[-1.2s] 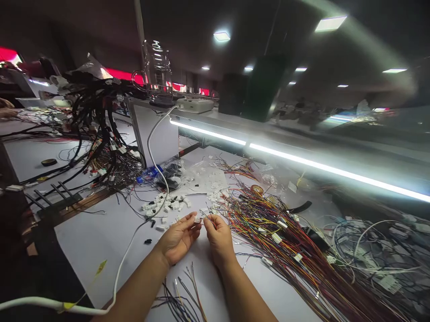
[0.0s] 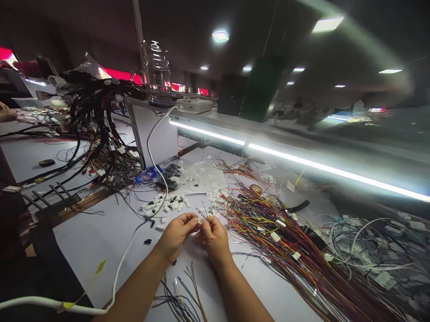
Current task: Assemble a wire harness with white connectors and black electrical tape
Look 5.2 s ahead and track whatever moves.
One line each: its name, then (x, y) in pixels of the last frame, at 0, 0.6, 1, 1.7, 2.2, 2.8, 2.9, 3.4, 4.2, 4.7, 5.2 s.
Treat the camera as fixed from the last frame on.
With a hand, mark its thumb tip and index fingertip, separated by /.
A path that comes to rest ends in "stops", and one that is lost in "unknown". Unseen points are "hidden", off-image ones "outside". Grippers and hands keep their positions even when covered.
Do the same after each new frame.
left hand: (198, 220)/(198, 221) (198, 223)/(198, 225) (193, 218)/(193, 216) (194, 219)/(195, 217) (195, 218)/(196, 218) (199, 223)/(200, 225) (199, 222)/(199, 224) (199, 222)/(199, 225) (196, 217)/(196, 221) (194, 219)/(194, 212) (192, 219)/(194, 215)

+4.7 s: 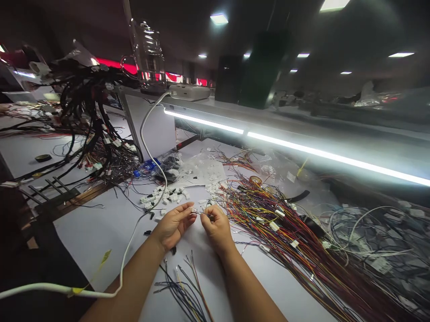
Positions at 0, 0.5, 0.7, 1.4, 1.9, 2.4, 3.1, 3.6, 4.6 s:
right hand: (205, 215)/(205, 219) (204, 216)/(202, 216) (203, 216)/(202, 218) (202, 214)/(200, 217) (201, 216)/(198, 218) (206, 212)/(204, 215) (204, 213)/(203, 218) (203, 214)/(201, 217) (203, 214)/(198, 207)

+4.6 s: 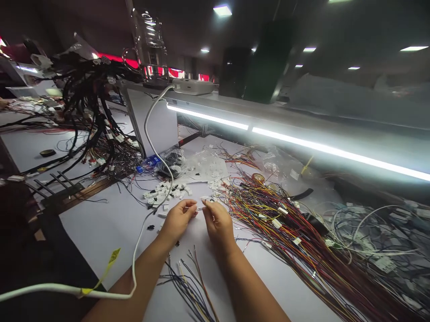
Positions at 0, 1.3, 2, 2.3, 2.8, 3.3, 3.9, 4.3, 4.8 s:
small white connector: (198, 207) (198, 207) (199, 208) (198, 209) (184, 195) (175, 194) (169, 195) (173, 193) (178, 194)
multicolored wire harness: (193, 289) (195, 290) (195, 292) (197, 295) (203, 307) outside outside outside outside
left hand: (198, 207)/(197, 203) (194, 206)/(196, 203) (198, 208)/(198, 206) (198, 206)/(199, 206) (184, 196)/(187, 194) (175, 194)/(181, 192) (168, 196)/(175, 192) (173, 194)/(178, 190) (178, 193)/(183, 191)
right hand: (206, 210)/(201, 203) (205, 210)/(202, 212) (204, 213)/(201, 214) (203, 213)/(200, 214) (194, 209)/(194, 200) (225, 247)/(223, 224) outside outside outside

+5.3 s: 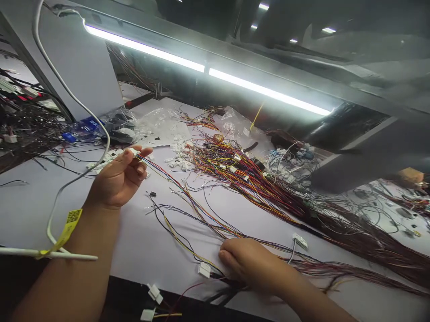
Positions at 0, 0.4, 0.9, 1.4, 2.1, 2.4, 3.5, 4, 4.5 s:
small white connector: (134, 153) (135, 152) (137, 153) (140, 155) (141, 156) (151, 159) (156, 162) (166, 165) (181, 175)
multicolored wire harness: (242, 255) (245, 263) (246, 267) (239, 262) (218, 252) (209, 255) (214, 244) (219, 242) (211, 228)
left hand: (131, 152)/(139, 149) (133, 153)/(140, 150) (135, 154)/(141, 150) (138, 155)/(145, 152) (139, 156)/(146, 153) (153, 159)/(157, 158) (153, 160)/(157, 157) (160, 168)/(162, 163) (176, 173)/(176, 175)
right hand: (224, 255)/(229, 268) (233, 289)/(231, 296) (233, 277)/(239, 284) (201, 245)/(200, 266) (158, 270)/(161, 271) (178, 245)/(173, 251) (186, 226)/(198, 234) (191, 203)/(183, 208) (191, 177)/(187, 179)

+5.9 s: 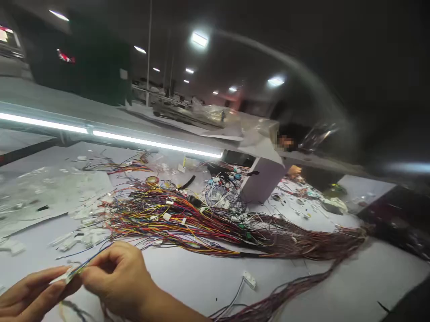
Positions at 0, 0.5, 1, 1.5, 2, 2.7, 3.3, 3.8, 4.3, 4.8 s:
small white connector: hidden hidden hidden (71, 289) outside outside hidden hidden outside outside
multicolored wire harness: (218, 313) (244, 316) outside outside outside outside outside (166, 299) outside outside
right hand: (80, 280)/(81, 275) (79, 287)/(86, 271) (90, 281)/(86, 284) (91, 283)/(84, 292) (57, 289)/(59, 260) outside outside outside (2, 302)/(23, 295) (1, 282)/(10, 279)

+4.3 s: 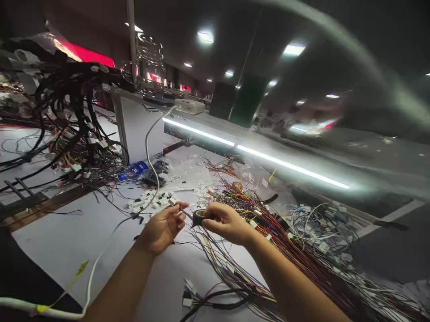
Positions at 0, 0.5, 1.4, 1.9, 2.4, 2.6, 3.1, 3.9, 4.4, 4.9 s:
small white connector: (179, 208) (178, 208) (173, 199) (173, 201) (173, 199) (173, 202) (175, 198) (174, 198) (170, 198) (173, 197)
multicolored wire harness: (235, 277) (225, 269) (219, 270) (217, 267) (233, 277) (226, 284) (239, 294) (239, 284) (244, 287) (246, 303)
black electrical tape roll: (200, 217) (198, 207) (181, 222) (201, 209) (182, 225) (201, 227) (185, 230) (203, 233) (223, 233) (205, 263)
left hand: (180, 208)/(180, 205) (187, 217)/(186, 206) (179, 205)/(182, 205) (178, 206)/(179, 207) (177, 202)/(178, 204) (179, 206)/(182, 208) (183, 204)/(182, 210) (195, 216)/(198, 219) (190, 216)/(195, 219) (191, 213)/(193, 217)
right hand: (203, 222)/(206, 224) (195, 212)/(196, 212) (189, 228)/(186, 207) (194, 211)/(194, 210) (192, 224)/(184, 214) (198, 227)/(197, 226) (191, 235)/(189, 217) (211, 232)/(211, 218) (220, 229)/(216, 227) (210, 256)/(199, 248)

